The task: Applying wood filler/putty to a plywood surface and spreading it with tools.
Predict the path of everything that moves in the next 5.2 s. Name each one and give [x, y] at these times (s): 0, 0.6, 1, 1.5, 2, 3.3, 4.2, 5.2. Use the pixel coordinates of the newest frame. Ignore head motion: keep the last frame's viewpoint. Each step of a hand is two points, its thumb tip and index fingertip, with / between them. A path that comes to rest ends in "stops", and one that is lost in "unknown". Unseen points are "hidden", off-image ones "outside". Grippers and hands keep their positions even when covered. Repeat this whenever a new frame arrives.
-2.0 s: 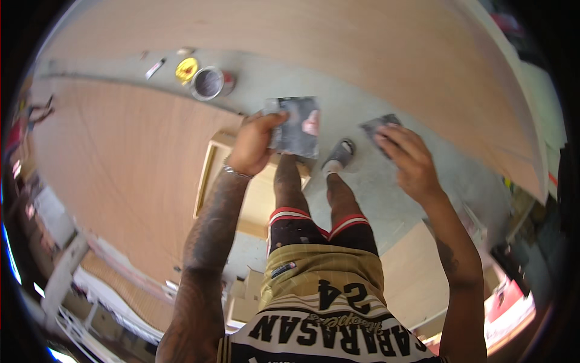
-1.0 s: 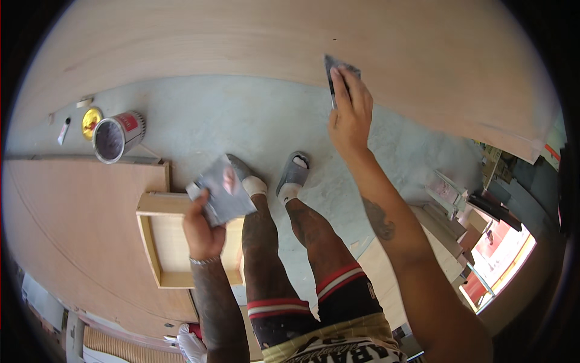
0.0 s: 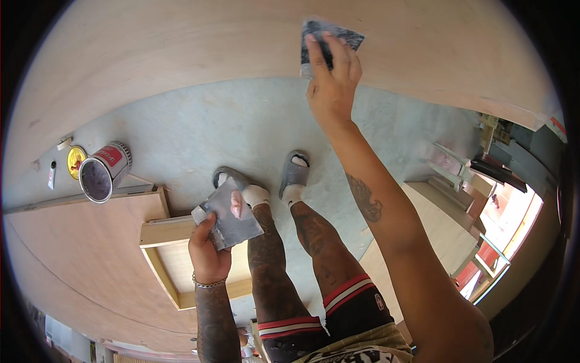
metal putty scraper: [227, 215] [296, 225] [145, 254] [204, 285] hidden [526, 262] [427, 114] [448, 91]
metal putty scraper: [328, 48] [350, 242] [295, 90] [342, 180] [468, 282] [496, 258] [419, 95] [482, 95]
left hand: [209, 217]/[214, 204] [261, 227]/[286, 201] [111, 253]/[128, 222] [185, 298]/[194, 240] unknown
right hand: [325, 72]/[311, 42] [349, 261]/[353, 265] [298, 93]/[308, 73] [340, 204]/[352, 165] [458, 293]/[468, 286] [495, 262]/[496, 250] [422, 100]/[416, 94] [488, 95]/[479, 93]

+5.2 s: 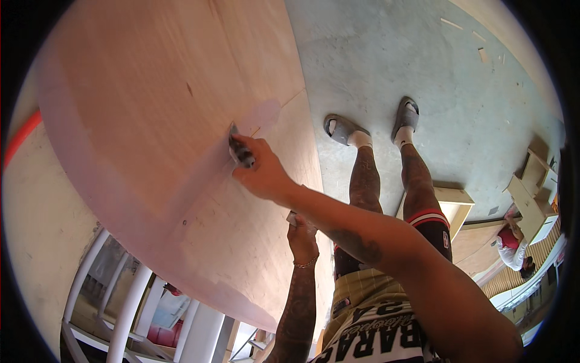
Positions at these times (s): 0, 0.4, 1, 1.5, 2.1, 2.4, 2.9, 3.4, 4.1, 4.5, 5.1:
metal putty scraper: [294, 219] [292, 220] [289, 222] [288, 219] [270, 233] [260, 244] [258, 242] [288, 250] [306, 236] [401, 297] [448, 330]
metal putty scraper: [239, 147] [281, 228] [298, 101] [288, 106] [250, 128] [232, 180] [309, 125] [278, 120] [352, 238] [459, 238] hidden
left hand: [299, 216]/[303, 209] [273, 224]/[282, 208] [270, 227]/[273, 212] [272, 225]/[275, 209] [253, 241]/[256, 224] [246, 249]/[249, 233] [241, 246]/[250, 231] [277, 258]/[277, 241] [292, 251]/[298, 232] [382, 338]/[369, 307] [430, 347]/[447, 325]
right hand: [240, 170]/[238, 137] [313, 241]/[280, 233] [305, 111]/[294, 97] [297, 115]/[287, 97] [257, 152]/[249, 119] [265, 200]/[230, 175] [320, 133]/[308, 118] [280, 125]/[271, 111] [383, 239]/[358, 257] [484, 229]/[468, 213] unknown

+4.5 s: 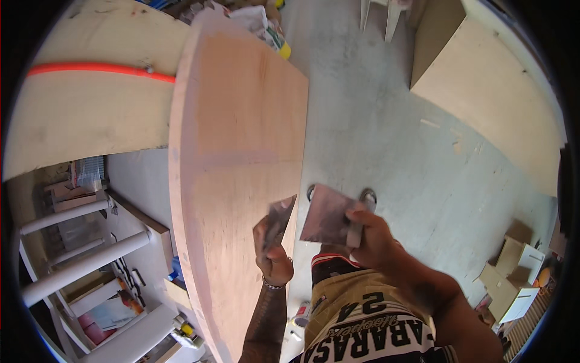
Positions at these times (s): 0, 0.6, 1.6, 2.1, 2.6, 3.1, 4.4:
metal putty scraper: [279, 221] [299, 238] [262, 222] [263, 226] [269, 227] [253, 211] [242, 238]
metal putty scraper: [330, 217] [358, 315] [284, 186] [278, 167] [257, 164] [231, 194] [241, 169]
left hand: [266, 248]/[263, 223] [287, 245]/[294, 224] [260, 229]/[265, 217] [259, 230]/[260, 224] [263, 229]/[267, 231] [245, 223]/[254, 219] [229, 238]/[235, 230]
right hand: [348, 213]/[339, 206] [369, 321]/[357, 319] [297, 187]/[292, 177] [279, 170]/[276, 163] [252, 172]/[259, 162] [242, 213]/[230, 191] [237, 180]/[240, 164]

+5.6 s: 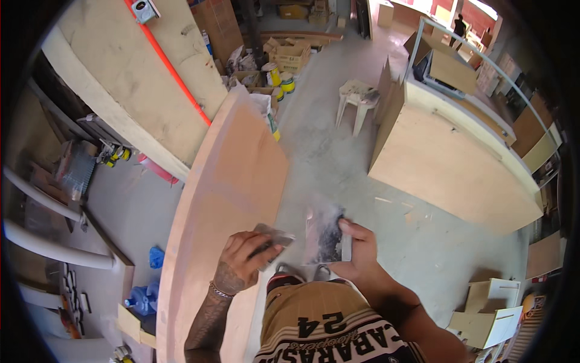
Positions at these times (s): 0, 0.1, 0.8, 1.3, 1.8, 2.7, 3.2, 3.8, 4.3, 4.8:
metal putty scraper: [271, 241] [260, 242] [219, 227] [213, 212] [295, 172] [296, 229] [267, 223] [298, 263] [305, 269] [304, 268]
metal putty scraper: [326, 234] [324, 228] [282, 207] [278, 214] [292, 199] [320, 169] [312, 195] [234, 174] [225, 186] [223, 178]
left hand: [265, 259]/[275, 247] [261, 255]/[270, 240] [204, 234]/[212, 219] [208, 220]/[209, 213] [283, 180]/[285, 172] [287, 230]/[292, 223] [260, 235]/[261, 229] [293, 266]/[298, 266] [301, 272]/[307, 272] [299, 272]/[305, 273]
right hand: [340, 225]/[319, 209] [335, 249]/[330, 217] [290, 216]/[284, 200] [279, 201]/[271, 196] [315, 164]/[309, 172] [330, 173]/[323, 163] [322, 190]/[309, 187] [241, 173]/[229, 173] [235, 188]/[219, 187] [236, 180]/[219, 180]

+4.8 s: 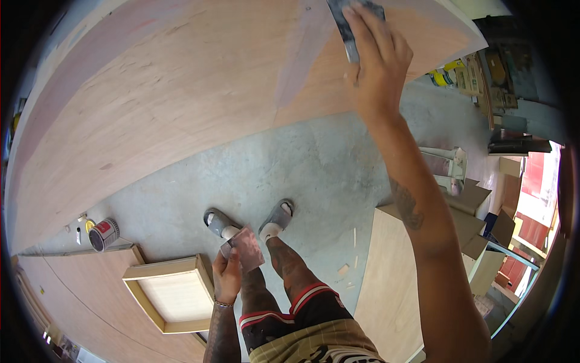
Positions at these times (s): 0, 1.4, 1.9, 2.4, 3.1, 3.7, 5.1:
metal putty scraper: [244, 250] [266, 221] [214, 223] [199, 216] [243, 229] [417, 325] [431, 345]
metal putty scraper: [353, 24] [287, 231] [280, 135] [268, 139] [288, 208] [454, 313] [464, 288]
left hand: [234, 249]/[238, 255] [263, 220]/[261, 227] [196, 213]/[203, 220] [185, 207]/[188, 216] [228, 220]/[237, 216] [407, 339]/[411, 321] [424, 358]/[436, 341]
right hand: [358, 56]/[347, 15] [297, 237]/[295, 221] [279, 142]/[283, 132] [266, 143]/[274, 132] [288, 242]/[289, 218] [456, 319]/[461, 301] [464, 281]/[450, 304]

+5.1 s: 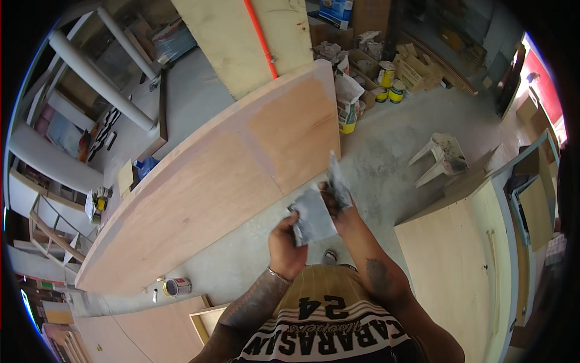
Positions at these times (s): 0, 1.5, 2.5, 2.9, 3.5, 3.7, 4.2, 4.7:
metal putty scraper: [311, 217] [274, 195] [266, 195] [290, 198] [285, 205] [281, 219] [267, 163] [286, 161]
metal putty scraper: [338, 183] [320, 213] [322, 236] [316, 236] [319, 208] [322, 189] [320, 184] [324, 148]
left hand: [289, 213]/[296, 204] [260, 201]/[264, 192] [253, 199]/[256, 190] [276, 202]/[283, 193] [279, 209]/[283, 202] [272, 208]/[278, 210] [259, 161]/[264, 159] [283, 157]/[282, 164]
right hand: [332, 179]/[322, 193] [337, 214]/[332, 207] [326, 225]/[323, 223] [320, 217]/[315, 215] [331, 199]/[332, 200] [330, 188]/[332, 185] [323, 192]/[317, 181] [332, 148]/[331, 148]

